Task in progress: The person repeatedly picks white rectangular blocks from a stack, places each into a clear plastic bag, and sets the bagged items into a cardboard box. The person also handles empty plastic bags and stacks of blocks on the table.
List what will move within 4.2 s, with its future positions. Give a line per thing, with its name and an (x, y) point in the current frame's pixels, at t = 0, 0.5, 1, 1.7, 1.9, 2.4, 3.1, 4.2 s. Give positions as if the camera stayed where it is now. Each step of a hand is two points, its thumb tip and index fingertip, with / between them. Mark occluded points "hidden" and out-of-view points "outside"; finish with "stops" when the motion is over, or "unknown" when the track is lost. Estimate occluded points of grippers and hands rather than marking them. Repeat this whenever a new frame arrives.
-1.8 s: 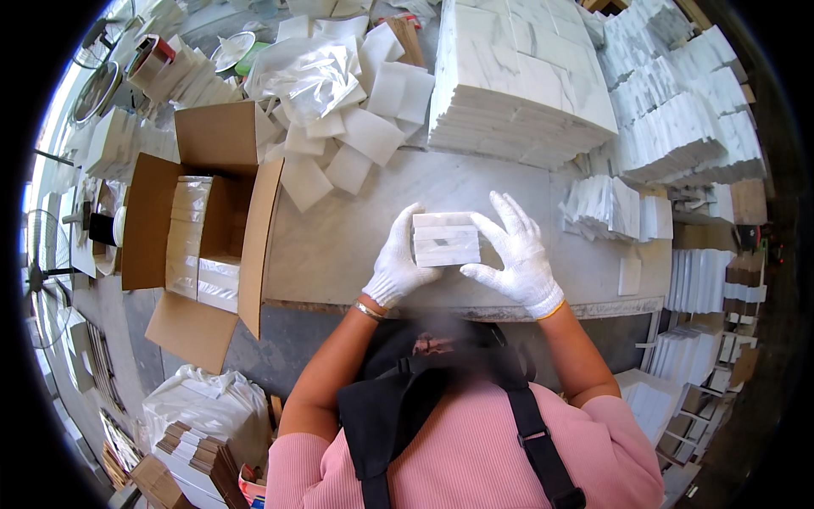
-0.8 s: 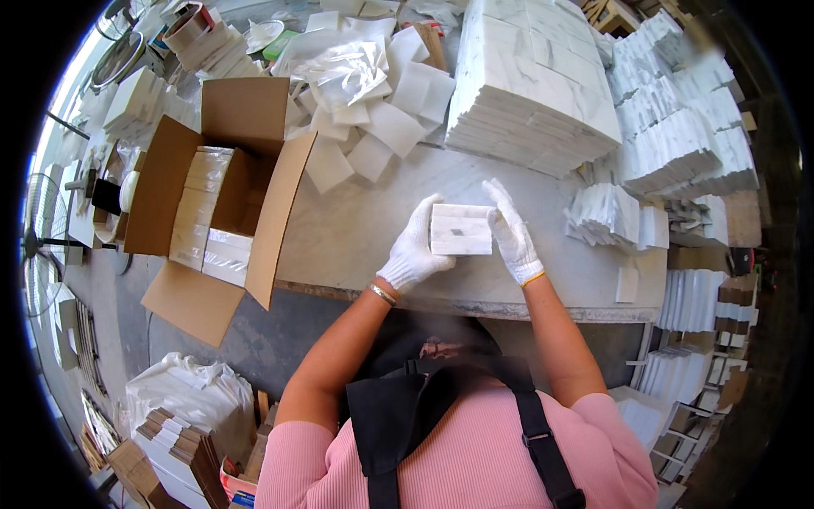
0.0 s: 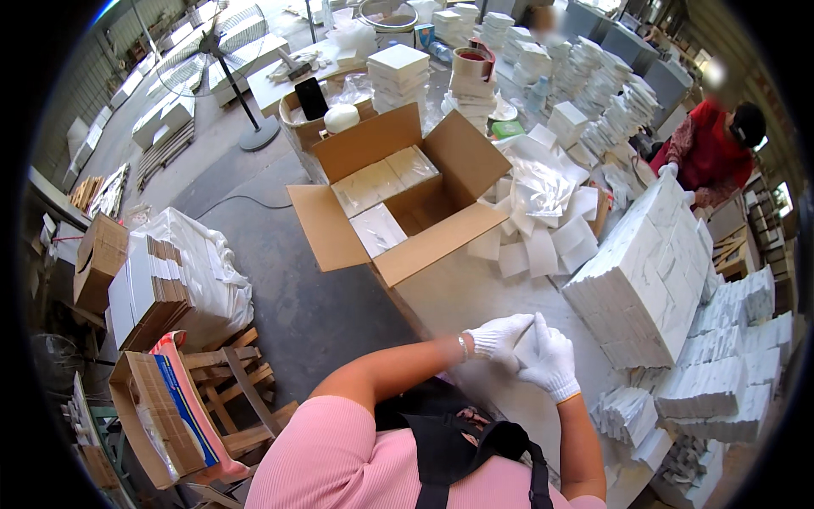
wrapped bundle of white marble tiles: (527, 346) (531, 251) (419, 175) (415, 180) (413, 192) (409, 206) (419, 211) (419, 221)
left hand: (517, 370)/(535, 324) (517, 297)/(537, 231) (413, 212)/(439, 180) (411, 211)/(436, 181) (404, 218)/(431, 190) (395, 210)/(426, 191) (404, 221)/(434, 199) (421, 225)/(434, 207)
right hand: (518, 370)/(539, 314) (521, 295)/(548, 203) (429, 216)/(449, 153) (428, 223)/(449, 161) (419, 234)/(449, 176) (398, 246)/(436, 194) (403, 157)/(414, 143) (532, 362)/(550, 340)

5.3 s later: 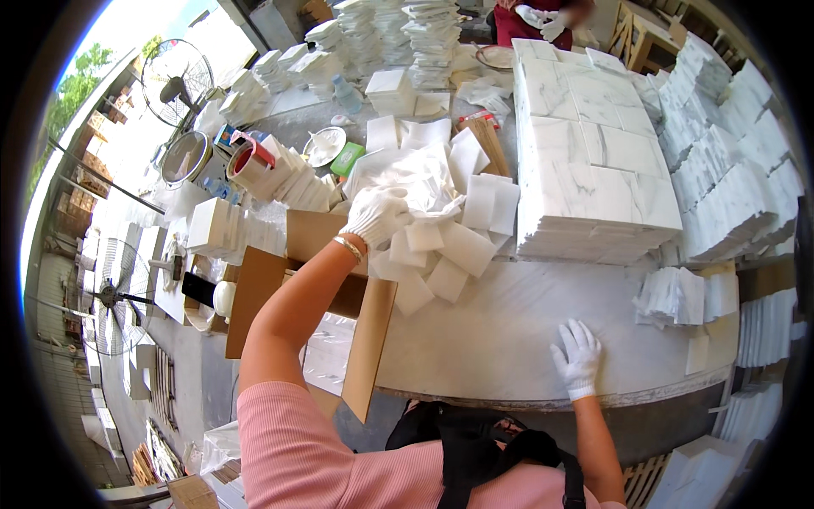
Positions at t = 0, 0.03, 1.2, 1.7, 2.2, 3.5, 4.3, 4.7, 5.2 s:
clear plastic bag: hidden hidden (366, 158) (394, 159) (390, 170) (411, 73) (752, 96) hidden hidden
bunch of clear plastic bags: (413, 185) (413, 182) (388, 173) (401, 181) (402, 184) (427, 180) (408, 188) (405, 177) (405, 177)
left hand: (404, 220)/(401, 215) (404, 212)/(398, 210) (336, 133)/(344, 161) (373, 177)/(377, 175) (328, 147)/(336, 159) (399, 145)/(399, 139) (393, 174)/(394, 133) unknown
right hand: (554, 348)/(563, 328) (554, 348)/(563, 328) (462, 240)/(458, 232) (409, 177)/(405, 180) (435, 178)/(434, 184) outside unknown

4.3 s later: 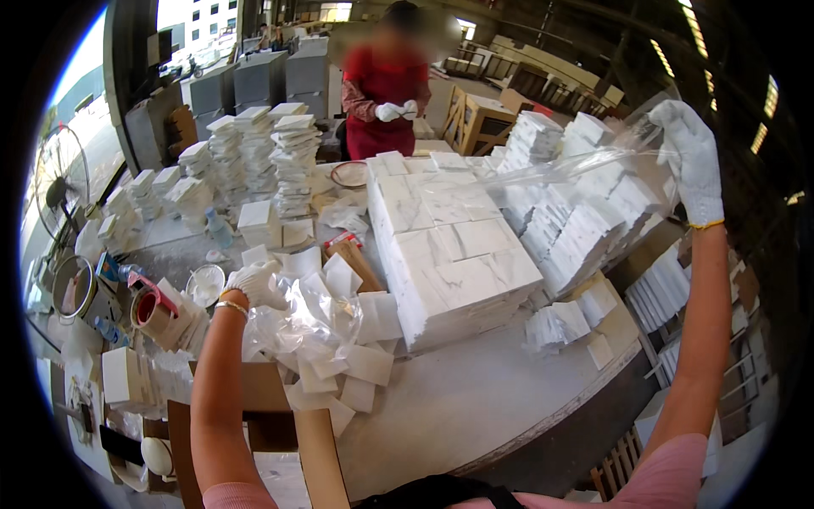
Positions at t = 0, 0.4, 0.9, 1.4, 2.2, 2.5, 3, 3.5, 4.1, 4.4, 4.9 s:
clear plastic bag: (585, 163) (647, 203) (745, 256) (735, 354) (566, 447) (539, 468) (490, 478) (458, 478) (439, 459) (437, 441) (429, 420)
left hand: (285, 309)/(277, 267) (572, 262)/(542, 108) (639, 263)/(626, 240) (626, 410)/(651, 363) (510, 484)/(509, 479) (498, 489)/(494, 488) (469, 493)/(464, 492) (455, 489)/(441, 482) outside/(410, 507) (447, 450)/(412, 424) (432, 423)/(432, 425)
right hand: (663, 107)/(653, 112) (649, 153)/(644, 151) (798, 275)/(791, 247) (789, 341)/(786, 317) (612, 431)/(610, 415) (569, 449)/(569, 428) (518, 468)/(517, 452) (479, 469)/(488, 453) (448, 445)/(454, 431) (447, 438)/(442, 422) (468, 409)/(453, 390)

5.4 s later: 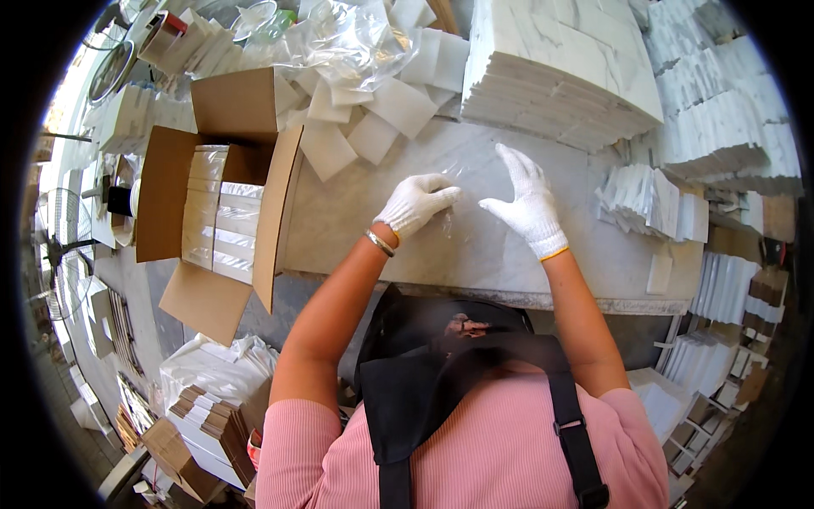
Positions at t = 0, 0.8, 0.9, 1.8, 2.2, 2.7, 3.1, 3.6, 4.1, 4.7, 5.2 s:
clear plastic bag: (455, 197) (448, 248) (446, 248) (463, 196) (471, 193) (476, 171) (462, 168) (460, 170) (467, 173) hidden hidden
left hand: (459, 194)/(454, 198) (430, 306)/(427, 307) (426, 307)/(423, 308) (444, 180)/(444, 184) (443, 177)/(434, 180) (441, 164)/(444, 147) (453, 164)/(457, 135) (456, 158)/(454, 156) (446, 156)/(438, 154) (445, 163)/(435, 158) (447, 168)/(437, 161)
right hand: (490, 198)/(502, 146) (450, 205)/(457, 198) (447, 205)/(455, 198) (488, 207)/(482, 180) (498, 191)/(503, 176) (506, 177)/(515, 156) (455, 173)/(457, 126) (459, 157)/(465, 159) (496, 167)/(494, 147) (519, 182)/(517, 164) outside

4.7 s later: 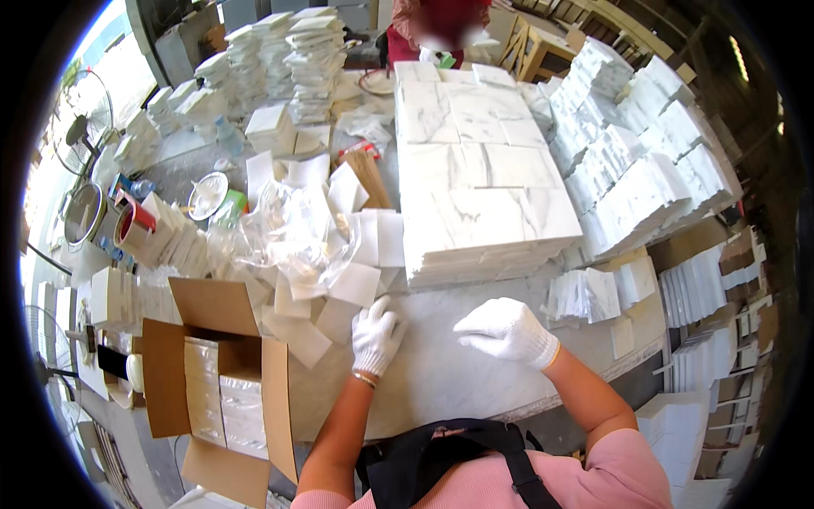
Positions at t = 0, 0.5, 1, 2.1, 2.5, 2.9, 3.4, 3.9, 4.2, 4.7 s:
small stack of white marble tiles: hidden hidden (489, 77) (497, 117) (490, 140) (506, 145) (502, 154) (497, 152) (492, 155) (520, 184)
left hand: (404, 326)/(394, 324) (406, 329)/(396, 326) (407, 345)/(399, 340) (408, 329)/(398, 327) stops
right hand: (468, 340)/(462, 328) (495, 94)/(501, 81) (488, 82)/(494, 66) (507, 125)/(509, 102) (499, 151)/(496, 129) (513, 152)/(515, 134) (505, 160)/(506, 141) (507, 157)/(498, 136) (502, 161)/(494, 139) (531, 174)/(515, 150)

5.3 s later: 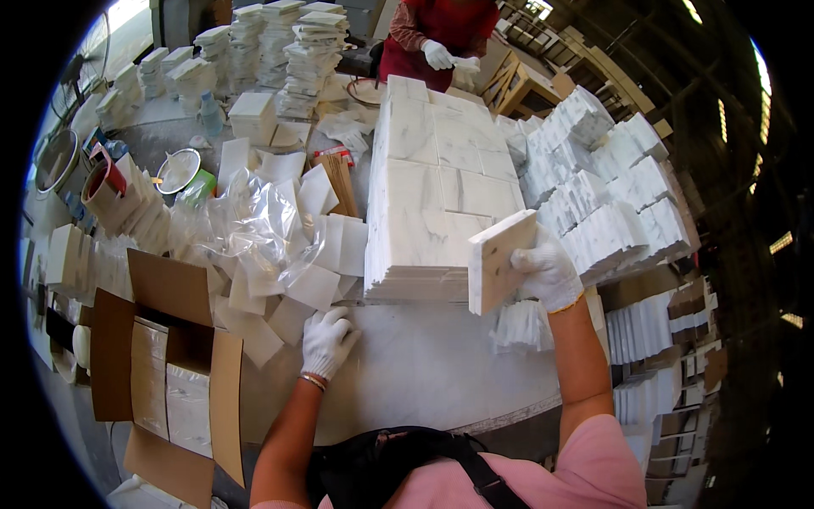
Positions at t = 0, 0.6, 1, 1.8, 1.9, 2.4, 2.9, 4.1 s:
small stack of white marble tiles: (501, 261) (387, 400) stops
left hand: (357, 334)/(346, 331) (356, 331)/(346, 329) (354, 330)/(345, 328) (353, 328)/(344, 326) (354, 328)/(345, 326) (370, 401)/(362, 392) (358, 423)/(354, 417) (374, 420)/(378, 395)
right hand: (514, 257)/(497, 225) (396, 410)/(388, 382) (386, 413)/(366, 371) (388, 419)/(365, 377) (388, 419)/(365, 377) (405, 383)/(407, 378) (419, 424)/(421, 418) (414, 447)/(402, 443)

